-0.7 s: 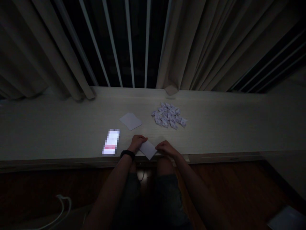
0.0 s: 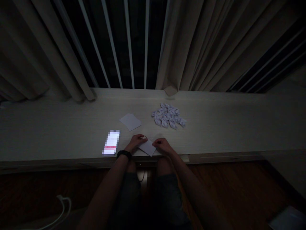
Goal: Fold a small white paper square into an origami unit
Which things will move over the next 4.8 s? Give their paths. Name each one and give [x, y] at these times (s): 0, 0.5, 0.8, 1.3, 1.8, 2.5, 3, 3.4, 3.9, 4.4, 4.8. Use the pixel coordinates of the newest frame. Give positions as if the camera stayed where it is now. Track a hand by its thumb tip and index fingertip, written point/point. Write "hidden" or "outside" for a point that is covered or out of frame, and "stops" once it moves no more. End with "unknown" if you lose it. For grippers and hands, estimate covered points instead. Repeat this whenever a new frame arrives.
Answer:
white folded paper square: [148, 148] [149, 150] [149, 151] [153, 150] [151, 142] [149, 151] [154, 154] [150, 142] [151, 140] [149, 142] [147, 144]
left hand: [147, 140]/[147, 140] [149, 144]/[149, 144] [147, 145]/[147, 146] [147, 145]/[146, 147] [147, 145]/[146, 145] [147, 143]/[147, 144] [147, 148]/[147, 150] [143, 143]/[142, 144] [146, 145]/[144, 144] [147, 146]/[146, 143] [145, 143]/[144, 146]
right hand: [153, 145]/[153, 145] [154, 147]/[154, 149] [153, 149]/[157, 152] [158, 148]/[159, 150] [156, 142]/[157, 145] [153, 146]/[157, 150] [155, 145]/[156, 147] [154, 145]/[154, 142] [153, 147]/[154, 141] [155, 145]/[156, 142] [155, 147]/[154, 138]

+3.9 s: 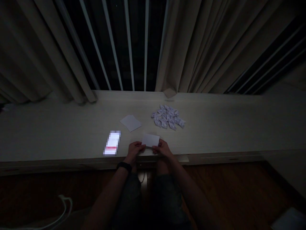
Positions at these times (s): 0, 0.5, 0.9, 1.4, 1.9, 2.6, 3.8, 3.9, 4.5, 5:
white folded paper square: [151, 141] [149, 143] [147, 144] [149, 148] [152, 147] [153, 147] [153, 147] [153, 147] [150, 146] [150, 149]
left hand: [146, 145]/[144, 145] [147, 146]/[146, 144] [145, 143]/[145, 146] [146, 142]/[144, 138] [148, 144]/[149, 145] [152, 149]/[151, 145] [149, 149]/[149, 145] [150, 148]/[149, 144] [150, 144]/[150, 138] [149, 145]/[151, 142]
right hand: [153, 147]/[154, 142] [155, 145]/[156, 143] [155, 147]/[154, 139] [154, 152]/[150, 149] [155, 143]/[155, 146] [157, 142]/[155, 139] [156, 142]/[155, 142] [155, 142]/[154, 143] [154, 142]/[155, 142] [154, 144]/[155, 145]

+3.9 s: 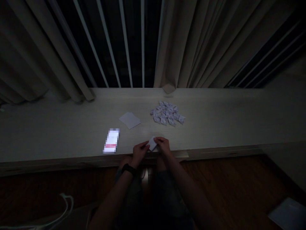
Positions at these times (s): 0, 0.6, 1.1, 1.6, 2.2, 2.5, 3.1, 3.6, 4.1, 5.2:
white folded paper square: [152, 144] [149, 143] [149, 146] [149, 144] [149, 143] [149, 143] [148, 147] [142, 142] [148, 146] [148, 147]
left hand: [149, 145]/[149, 141] [149, 141]/[149, 135] [149, 142]/[150, 139] [148, 141]/[149, 138] [148, 140]/[148, 136] [147, 140]/[147, 136] [151, 139]/[151, 139] [142, 133]/[141, 135] [147, 141]/[147, 141] [146, 141]/[146, 143]
right hand: [155, 139]/[154, 139] [154, 139]/[154, 139] [153, 141]/[155, 142] [153, 139]/[154, 139] [151, 138]/[153, 141] [151, 138]/[152, 141] [151, 142]/[151, 144] [155, 146]/[155, 149] [149, 141]/[149, 144] [149, 143]/[147, 144]

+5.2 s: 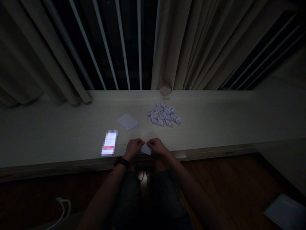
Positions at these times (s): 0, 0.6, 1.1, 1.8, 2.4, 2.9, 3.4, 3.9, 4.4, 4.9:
right hand: [148, 144]/[146, 146] [151, 141]/[151, 141] unknown

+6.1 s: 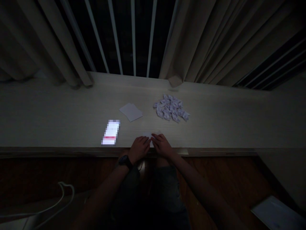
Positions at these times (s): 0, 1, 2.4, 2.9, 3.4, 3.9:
right hand: [154, 143]/[150, 139] [152, 140]/[150, 134] [156, 140]/[153, 135] [160, 142]/[155, 137] [162, 142]/[159, 137] [155, 146]/[153, 136]

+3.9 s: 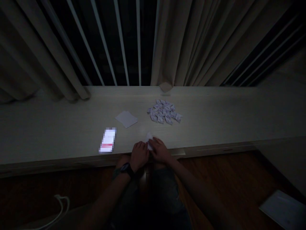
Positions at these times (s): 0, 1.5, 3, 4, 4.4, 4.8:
left hand: [149, 151]/[149, 144] [145, 154]/[150, 147] [147, 155]/[151, 147] [147, 157]/[151, 149] stops
right hand: [152, 150]/[149, 140] [152, 141]/[151, 141] [153, 149]/[150, 145] [154, 152]/[150, 146] [153, 150]/[149, 145] [156, 143]/[154, 140]

